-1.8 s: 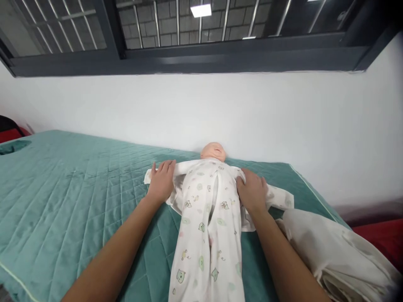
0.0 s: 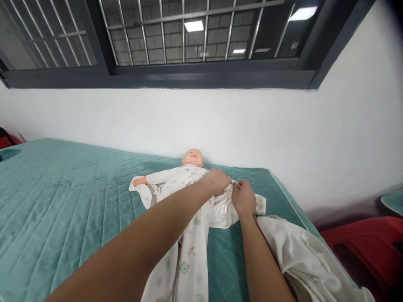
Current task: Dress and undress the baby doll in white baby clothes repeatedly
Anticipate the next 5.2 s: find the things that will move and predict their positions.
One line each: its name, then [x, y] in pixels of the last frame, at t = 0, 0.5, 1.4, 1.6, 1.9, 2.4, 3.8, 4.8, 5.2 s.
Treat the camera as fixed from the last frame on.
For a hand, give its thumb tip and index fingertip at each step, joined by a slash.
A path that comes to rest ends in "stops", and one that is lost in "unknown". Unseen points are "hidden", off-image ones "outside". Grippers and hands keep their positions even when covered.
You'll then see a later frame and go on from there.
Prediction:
baby doll with white cloth body: [187, 174] [178, 170] [183, 180] [188, 179] stops
white baby pants with green animal print: [186, 247] [186, 247] [186, 247] [186, 247] [175, 215] [172, 226] [167, 259] [170, 270] [173, 250]
left hand: [223, 187]/[226, 183] [214, 175]/[217, 171] [206, 177]/[205, 173] [174, 170]/[176, 166] [176, 177]/[175, 168] [171, 175]/[174, 174] [159, 194]/[153, 208] [162, 206]/[162, 207] [169, 195]/[168, 196]
right hand: [237, 182]/[236, 183] [243, 181]/[241, 181] [241, 177]/[241, 176] [214, 177]/[213, 175] [192, 181]/[194, 171] [187, 186]/[191, 171] [182, 191]/[190, 200] [192, 221]/[195, 221] [191, 222]/[198, 214]

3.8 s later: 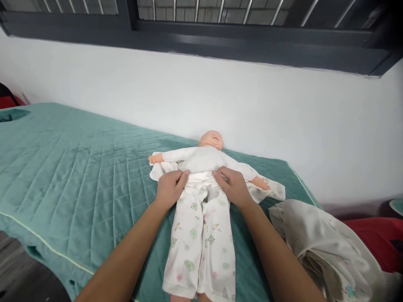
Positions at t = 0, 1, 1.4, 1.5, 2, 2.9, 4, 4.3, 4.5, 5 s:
white baby pants with green animal print: [200, 231] [203, 243] [203, 225] [202, 225] [203, 235] [203, 229] [196, 246] [194, 253] [195, 298] hidden
left hand: [188, 171]/[181, 185] [193, 184]/[190, 185] [198, 174]/[195, 175] [196, 179]/[193, 180] [192, 197]/[189, 201] [198, 190]/[195, 191] [184, 258]/[186, 232] [183, 280]/[180, 238] outside/[176, 266] outside/[131, 266]
right hand: [214, 172]/[219, 181] [225, 200]/[225, 201] [220, 201]/[226, 195] [220, 200]/[226, 197] [222, 205]/[225, 207] [219, 206]/[220, 210] [200, 272]/[209, 254] [198, 281]/[209, 269] outside/[202, 291] unknown

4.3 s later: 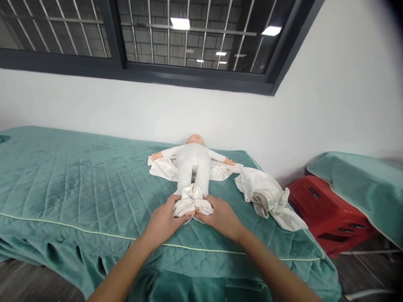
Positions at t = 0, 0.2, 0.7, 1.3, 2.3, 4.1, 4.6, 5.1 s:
baby doll with white cloth body: [193, 157] [193, 157] [193, 157] [193, 157] [193, 157] [191, 152] [138, 146] [123, 149]
white baby pants with green animal print: [193, 204] [196, 217] [193, 219] hidden [158, 135] [147, 180] stops
left hand: [188, 216]/[183, 199] [185, 220]/[184, 206] [172, 188]/[169, 180] [192, 142]/[192, 144] [183, 116]/[173, 97] [181, 142]/[187, 149] [122, 138]/[130, 152] [93, 147]/[95, 155]
right hand: [197, 212]/[202, 208] [202, 223]/[199, 210] [214, 187]/[211, 201] [218, 171]/[227, 152] [175, 76]/[182, 85] [189, 130]/[200, 131] [141, 127]/[148, 127] [171, 143]/[177, 145]

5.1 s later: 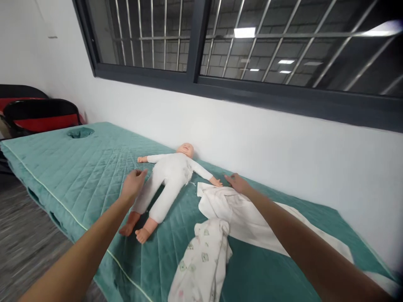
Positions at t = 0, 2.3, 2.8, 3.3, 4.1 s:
white baby shirt with teal print: outside outside outside outside [308, 284]

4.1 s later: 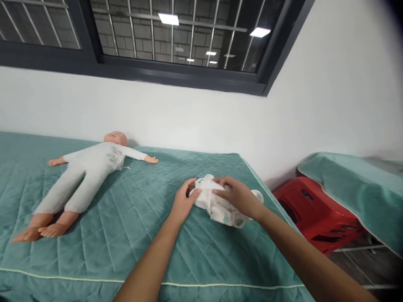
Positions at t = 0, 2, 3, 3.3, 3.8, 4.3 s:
white baby shirt with teal print: [213, 196] [138, 205] [145, 224] [147, 230] [150, 241] outside
white baby pants with teal print: [234, 215] [302, 201] [263, 210] [263, 219] [281, 230] [281, 230]
left hand: [198, 188]/[196, 179] [162, 203]/[166, 191] unknown
right hand: [217, 189]/[222, 187] [327, 194]/[327, 181] [266, 206]/[263, 198] [268, 220]/[264, 211] [220, 230]/[217, 206] [206, 189]/[199, 174]

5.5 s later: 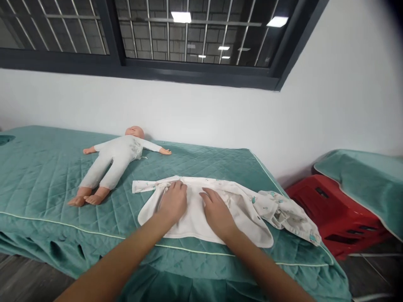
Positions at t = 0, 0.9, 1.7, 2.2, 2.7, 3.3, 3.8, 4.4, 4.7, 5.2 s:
white baby shirt with teal print: [198, 210] [201, 191] [200, 183] [199, 182] [199, 182] [194, 181] [194, 184] [195, 183] [197, 181] [182, 175]
left hand: [182, 192]/[185, 189] [188, 173]/[186, 162] [193, 164]/[185, 159] [192, 171]/[184, 164] [190, 185]/[185, 176] [158, 175]/[157, 168] [158, 164]/[155, 159] [152, 165]/[153, 166] [151, 163]/[153, 162] [108, 144]/[105, 148]
right hand: [211, 201]/[202, 191] [212, 175]/[213, 165] [208, 169]/[211, 163] [205, 176]/[210, 169] [204, 196]/[207, 184] [194, 189]/[195, 179] [179, 167]/[180, 163] [181, 156]/[184, 160] [184, 158]/[184, 164] [144, 138]/[149, 133]

